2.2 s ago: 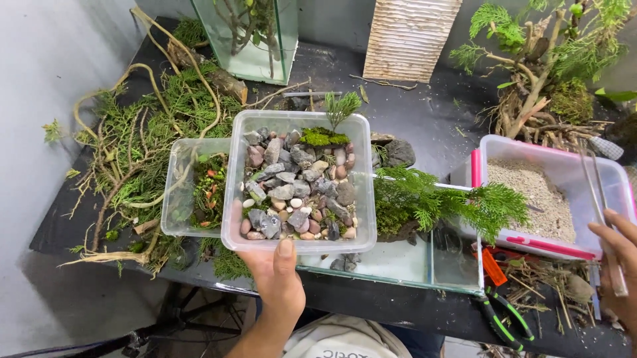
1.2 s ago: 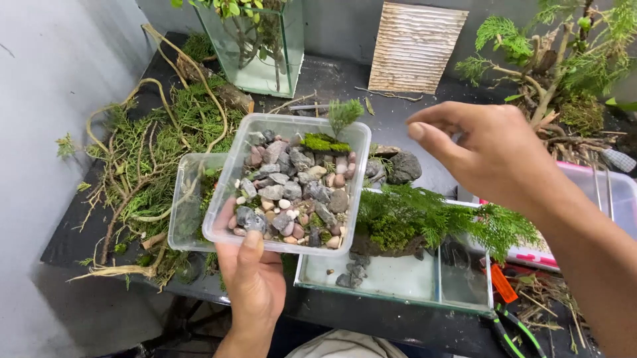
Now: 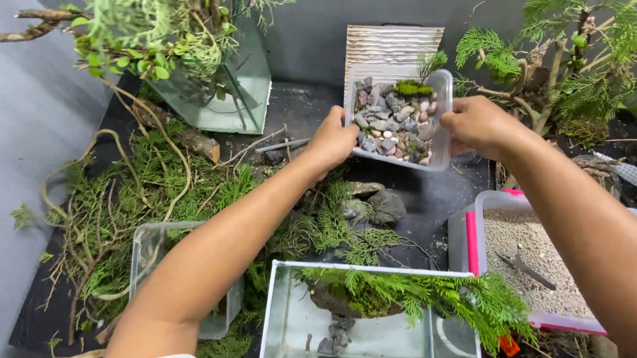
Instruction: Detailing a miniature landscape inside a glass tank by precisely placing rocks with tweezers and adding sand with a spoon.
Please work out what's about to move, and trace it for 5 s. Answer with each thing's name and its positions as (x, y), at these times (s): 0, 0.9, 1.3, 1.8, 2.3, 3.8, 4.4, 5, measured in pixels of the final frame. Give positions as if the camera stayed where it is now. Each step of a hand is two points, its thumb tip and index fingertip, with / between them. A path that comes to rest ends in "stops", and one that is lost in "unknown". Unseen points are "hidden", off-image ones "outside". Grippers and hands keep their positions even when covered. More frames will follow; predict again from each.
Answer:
clear plastic tub of pebbles: (397, 117) (418, 132) stops
metal spoon: (530, 271) (530, 271) (530, 271) hidden hidden (593, 262) (380, 290) (335, 254)
left hand: (356, 130)/(352, 124) (359, 165)/(350, 148) (364, 167)/(360, 136) (317, 268)/(321, 255) (334, 279)/(339, 266) (340, 259)/(349, 240) (318, 266)/(326, 221) (323, 263)/(326, 218)
right hand: (444, 119)/(441, 118) (446, 147)/(456, 139) (537, 205)/(549, 183) (545, 238)/(537, 224) (543, 236)/(531, 217) (596, 289)/(590, 268) (405, 307)/(391, 291) (344, 249)/(343, 254)

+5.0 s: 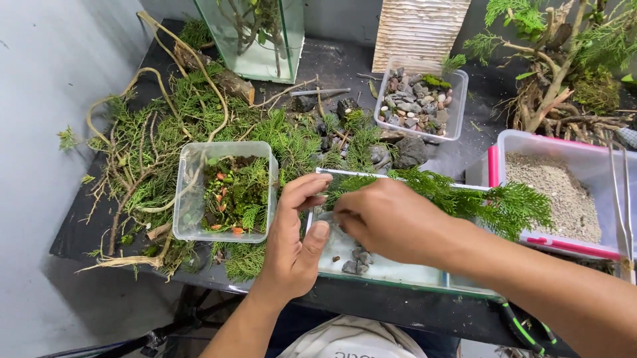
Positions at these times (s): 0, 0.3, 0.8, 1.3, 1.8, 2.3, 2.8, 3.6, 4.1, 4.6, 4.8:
metal spoon: (332, 218) (389, 235) (590, 179) (571, 190) (552, 201) (587, 194) (612, 196) (389, 236) (349, 246) (348, 238) (346, 237)
left hand: (320, 225)/(324, 183) (324, 227)/(325, 186) (327, 217)/(325, 187) (324, 216)/(322, 188) (325, 217)/(322, 188) (325, 216)/(322, 186) (324, 216)/(322, 186) (306, 212)/(308, 181) stops
right hand: (342, 219)/(342, 225) (418, 233)/(405, 235) (617, 193)/(617, 191) (550, 211)/(545, 202) (567, 207)/(559, 198) (626, 213)/(614, 205) outside (425, 250)/(414, 245) (379, 245)/(363, 244) (374, 245)/(359, 243) (377, 244)/(358, 241)

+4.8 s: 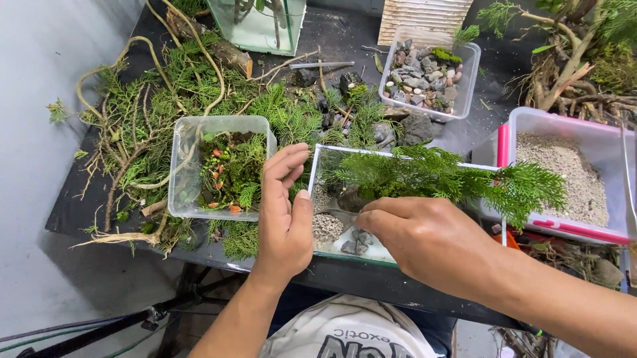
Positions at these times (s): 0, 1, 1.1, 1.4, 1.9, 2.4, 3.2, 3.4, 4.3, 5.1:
metal spoon: (346, 217) (629, 150) (624, 183) (586, 207) (546, 181) (556, 184) (586, 177) (596, 178) (531, 201) (386, 224)
left hand: (302, 193)/(306, 155) (317, 197)/(310, 151) (317, 201)/(310, 152) (325, 196)/(311, 149) (333, 196)/(314, 149) (337, 198)/(317, 149) (322, 194)/(312, 135) stops
right hand: (379, 224)/(359, 222) outside/(617, 200) outside/(626, 206) (598, 211)/(597, 204) (556, 190)/(555, 186) (571, 194)/(571, 187) (602, 201)/(612, 189) (613, 202)/(623, 192) (579, 241)/(576, 220) (412, 237)/(400, 229)

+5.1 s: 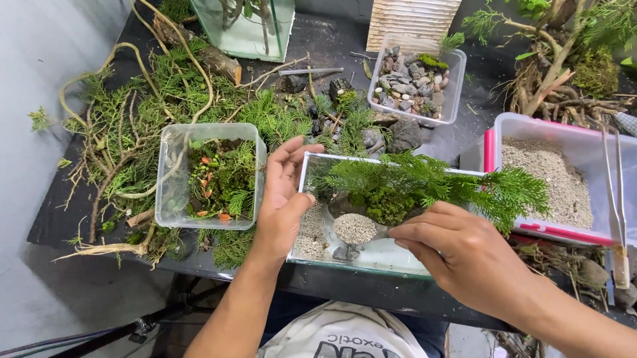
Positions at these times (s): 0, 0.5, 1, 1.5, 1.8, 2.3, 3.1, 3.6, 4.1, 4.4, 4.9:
metal spoon: (376, 231) (368, 231) (368, 235) (374, 228) (353, 221) (362, 226) (539, 175) (534, 170) (579, 186) (586, 190) (603, 195)
right hand: (402, 243)/(391, 235) (386, 242)/(382, 235) (385, 237)/(378, 232) (393, 232)/(387, 232) (371, 221)/(366, 224) (373, 233)/(369, 232) (550, 189)/(550, 185) (544, 189)/(543, 178) (585, 214)/(591, 204) (597, 217)/(601, 209) (615, 224)/(623, 212)

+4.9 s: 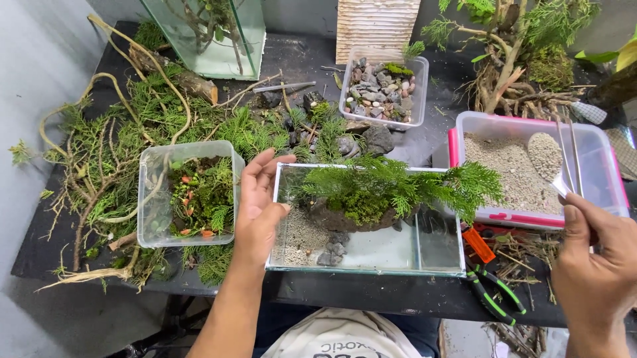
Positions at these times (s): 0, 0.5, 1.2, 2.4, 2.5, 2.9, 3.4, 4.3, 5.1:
metal spoon: (556, 181) (518, 199) (338, 227) (312, 231) (314, 230) (311, 229) (310, 212) (303, 212) (300, 217)
right hand: (570, 206)/(576, 195) (549, 242)/(548, 219) (369, 249)/(353, 238) (333, 235)/(329, 236) (332, 234)/(327, 236) (327, 230)/(324, 235) (322, 227)/(320, 238) (315, 217)/(314, 229) (312, 218)/(310, 236)

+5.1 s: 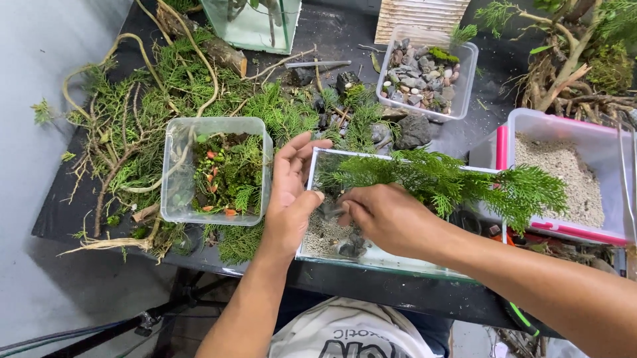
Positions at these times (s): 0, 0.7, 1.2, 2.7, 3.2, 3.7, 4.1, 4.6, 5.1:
metal spoon: (333, 209) (400, 211) (608, 176) (612, 177) outside (615, 191) (439, 217) (392, 222) (389, 229)
right hand: (347, 211)/(341, 229) (460, 225)/(431, 207) outside/(635, 183) (636, 204)/(636, 189) outside outside/(632, 218) (486, 246)/(480, 228) (427, 237)/(411, 227) (413, 236)/(398, 229)

